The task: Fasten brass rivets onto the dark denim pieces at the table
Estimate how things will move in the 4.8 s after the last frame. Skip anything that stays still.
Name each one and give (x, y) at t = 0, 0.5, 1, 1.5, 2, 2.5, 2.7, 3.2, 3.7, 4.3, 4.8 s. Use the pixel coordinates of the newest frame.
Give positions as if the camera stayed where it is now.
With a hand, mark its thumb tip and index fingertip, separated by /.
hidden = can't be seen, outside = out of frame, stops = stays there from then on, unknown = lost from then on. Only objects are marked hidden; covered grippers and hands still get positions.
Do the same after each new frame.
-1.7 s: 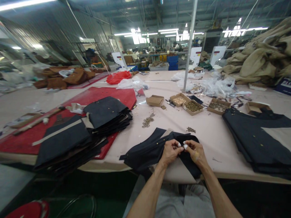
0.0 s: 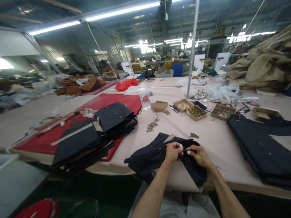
small brass buckle: (185, 150) hidden hidden hidden hidden hidden hidden hidden hidden (195, 152) hidden
left hand: (185, 147)/(183, 148) (188, 150)/(187, 150) (188, 153)/(189, 153) (190, 154)/(189, 153) stops
right hand: (190, 153)/(188, 153) (190, 153)/(188, 152) (193, 155)/(192, 155) (194, 155)/(192, 154) (192, 155)/(192, 156) (193, 154)/(193, 153) (193, 154)/(193, 153) (197, 154)/(197, 152) (200, 154)/(200, 152) (199, 154)/(198, 152) (196, 156)/(194, 153)

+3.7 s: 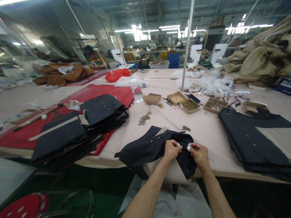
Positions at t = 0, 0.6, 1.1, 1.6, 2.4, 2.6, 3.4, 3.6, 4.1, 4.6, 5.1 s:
left hand: (182, 147)/(179, 147) (181, 147)/(180, 147) (180, 147)/(179, 148) (180, 148)/(180, 148) (179, 150)/(179, 149) (179, 150)/(179, 149) (179, 148)/(178, 146) (179, 146)/(177, 144) (177, 143)/(176, 140) (176, 142)/(175, 140) (173, 142)/(173, 140)
right hand: (189, 148)/(189, 145) (188, 148)/(187, 145) (185, 150)/(183, 147) (183, 153)/(179, 149) (181, 148)/(182, 148) (181, 149)/(183, 149) (179, 146)/(182, 146) (180, 147)/(181, 145) (180, 146)/(181, 145) (181, 147)/(179, 144) (180, 147)/(179, 145)

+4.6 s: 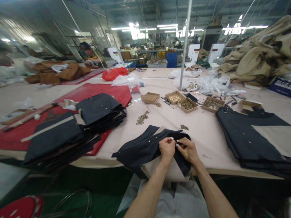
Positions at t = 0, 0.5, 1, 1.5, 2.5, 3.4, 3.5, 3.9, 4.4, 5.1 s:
left hand: (174, 141)/(173, 139) (171, 141)/(171, 139) (167, 148)/(172, 140) (169, 145)/(171, 145) (172, 144)/(171, 142) (169, 148)/(172, 149) (168, 149)/(172, 149) (167, 148)/(172, 147) (166, 148)/(172, 147) (166, 151)/(170, 143)
right hand: (179, 146)/(177, 143) (178, 146)/(177, 143) (178, 146)/(177, 143) (177, 146)/(175, 145) (176, 144)/(176, 144) (175, 145)/(175, 145) (177, 147)/(176, 144) (191, 132)/(191, 131) (188, 131)/(189, 130) (188, 132)/(189, 133)

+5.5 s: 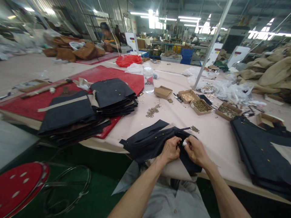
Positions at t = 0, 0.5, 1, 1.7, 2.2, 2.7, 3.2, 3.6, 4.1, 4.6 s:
left hand: (177, 148)/(182, 141) (178, 148)/(183, 141) (178, 147)/(183, 140) (176, 147)/(181, 138) (176, 145)/(180, 137) (176, 142)/(180, 135) (176, 144)/(180, 137) (178, 145)/(183, 138) (180, 145)/(185, 139) (185, 136)/(185, 125)
right hand: (188, 144)/(188, 144) (185, 146)/(183, 145) (185, 146)/(182, 145) (186, 143)/(184, 144) (183, 143)/(185, 142) (185, 143)/(185, 141) (184, 144)/(183, 141) (190, 148)/(185, 145) (196, 152)/(191, 148) (198, 153)/(193, 148)

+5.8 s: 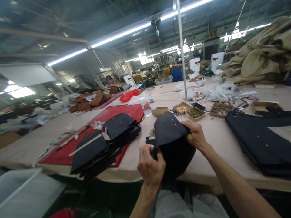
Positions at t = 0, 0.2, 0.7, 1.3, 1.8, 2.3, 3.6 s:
dark denim piece with beige panel: (173, 145) (173, 157) (174, 156) (168, 152) (171, 151) (170, 154) (164, 164)
left hand: (157, 151)/(155, 146) (164, 148)/(161, 133) (157, 138)/(160, 131) (155, 168)/(156, 152) (163, 173)/(170, 170) (159, 163)/(162, 162) (181, 156)/(179, 150)
right hand: (186, 132)/(179, 126) (177, 139)/(170, 132) (199, 164)/(196, 152) (190, 131)/(185, 125) (188, 136)/(183, 132) (193, 154)/(194, 155) (188, 145)/(188, 153)

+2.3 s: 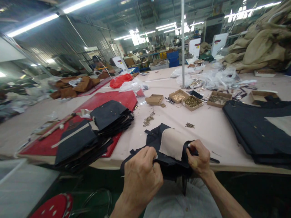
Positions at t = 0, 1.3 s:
dark denim piece with beige panel: (164, 150) (157, 156)
left hand: (150, 162)/(154, 162) (175, 148)/(173, 142)
right hand: (188, 148)/(189, 149) (183, 136)/(183, 145)

